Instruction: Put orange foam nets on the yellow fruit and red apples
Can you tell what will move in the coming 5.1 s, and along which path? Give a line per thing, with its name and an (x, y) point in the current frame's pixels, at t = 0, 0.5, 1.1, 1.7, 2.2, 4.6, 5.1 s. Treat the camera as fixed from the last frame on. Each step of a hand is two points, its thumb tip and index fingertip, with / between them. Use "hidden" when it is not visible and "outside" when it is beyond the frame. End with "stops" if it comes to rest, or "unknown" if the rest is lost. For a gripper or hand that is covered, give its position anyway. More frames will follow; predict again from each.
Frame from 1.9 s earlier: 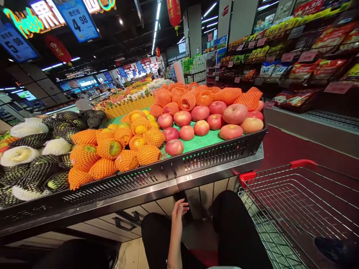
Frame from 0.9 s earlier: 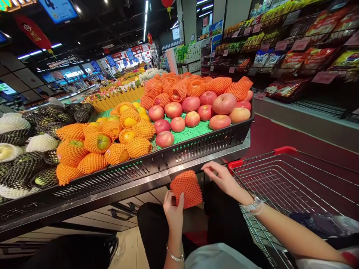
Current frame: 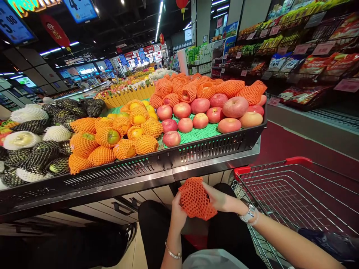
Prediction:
orange foam net: (197, 199) (171, 189) (174, 187) (194, 191) (196, 187) (191, 190) (197, 197)
large pale red apple: (236, 107) (234, 107) (246, 121) (203, 174) (203, 179) (193, 189) (197, 195)
left hand: (195, 202)/(190, 189) (161, 187)/(166, 180) (163, 184)/(172, 179) (197, 203)/(185, 183) (194, 197)/(192, 185) unknown
right hand: (197, 210)/(187, 183) (226, 117)/(237, 101) (247, 126)/(252, 110) (203, 182)/(204, 162) (209, 180)/(198, 168) (205, 183)/(206, 187) (207, 180)/(207, 180)

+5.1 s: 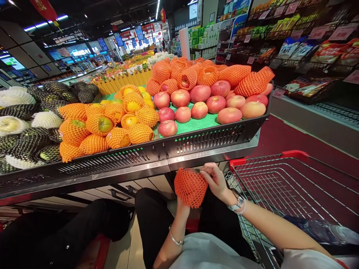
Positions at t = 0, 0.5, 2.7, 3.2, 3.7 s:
orange foam net: (190, 187) (193, 169) (222, 40) (199, 60) (209, 58)
large pale red apple: (191, 185) (193, 169) (223, 42) hidden hidden
right hand: (202, 171)/(202, 171) (207, 175)/(198, 157) (210, 48)/(237, 28) (196, 59)/(204, 45) (208, 61)/(212, 55)

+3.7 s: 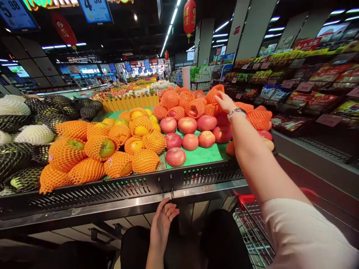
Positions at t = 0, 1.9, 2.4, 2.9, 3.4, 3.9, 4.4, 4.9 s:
orange foam net: (215, 94) (223, 101) stops
orange foam net: hidden hidden hidden (256, 230) (202, 226) (202, 236) (210, 243) (209, 247)
left hand: (159, 208)/(168, 200) (165, 215)/(170, 209) unknown

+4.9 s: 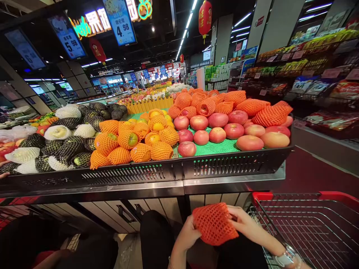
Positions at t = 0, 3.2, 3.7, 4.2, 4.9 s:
orange foam net: (215, 223) (203, 222) (207, 222) (207, 220) (197, 216)
red apple: (250, 143) (210, 210) (211, 209) (207, 216) (196, 213)
left hand: (214, 230)/(212, 215) (209, 217)/(204, 206) (218, 224)/(210, 210) (218, 225)/(214, 209) (206, 220)/(206, 210)
right hand: (221, 221)/(212, 215) (207, 215)/(200, 195) (212, 212)/(202, 195) (211, 212)/(204, 192) (206, 215)/(211, 218)

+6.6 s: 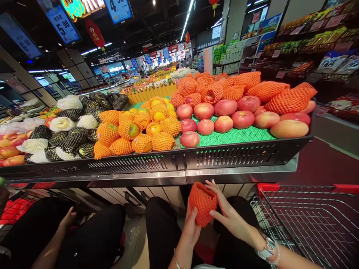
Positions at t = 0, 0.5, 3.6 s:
orange foam net: (203, 203) (211, 212) (251, 129)
red apple: (203, 202) (211, 211) hidden
left hand: (195, 207)/(198, 194) (206, 215)/(203, 196) (201, 213)/(196, 199)
right hand: (209, 211)/(205, 188) (214, 198)/(204, 194) (218, 225)/(209, 215)

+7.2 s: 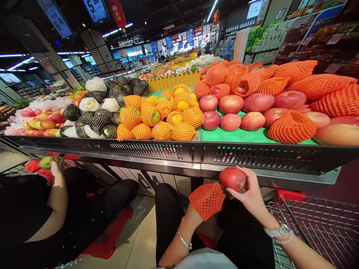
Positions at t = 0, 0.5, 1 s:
deep red apple: (232, 179) (228, 189) (225, 196)
right hand: (226, 186)/(236, 169) (228, 198)/(226, 177) (226, 203)/(217, 182)

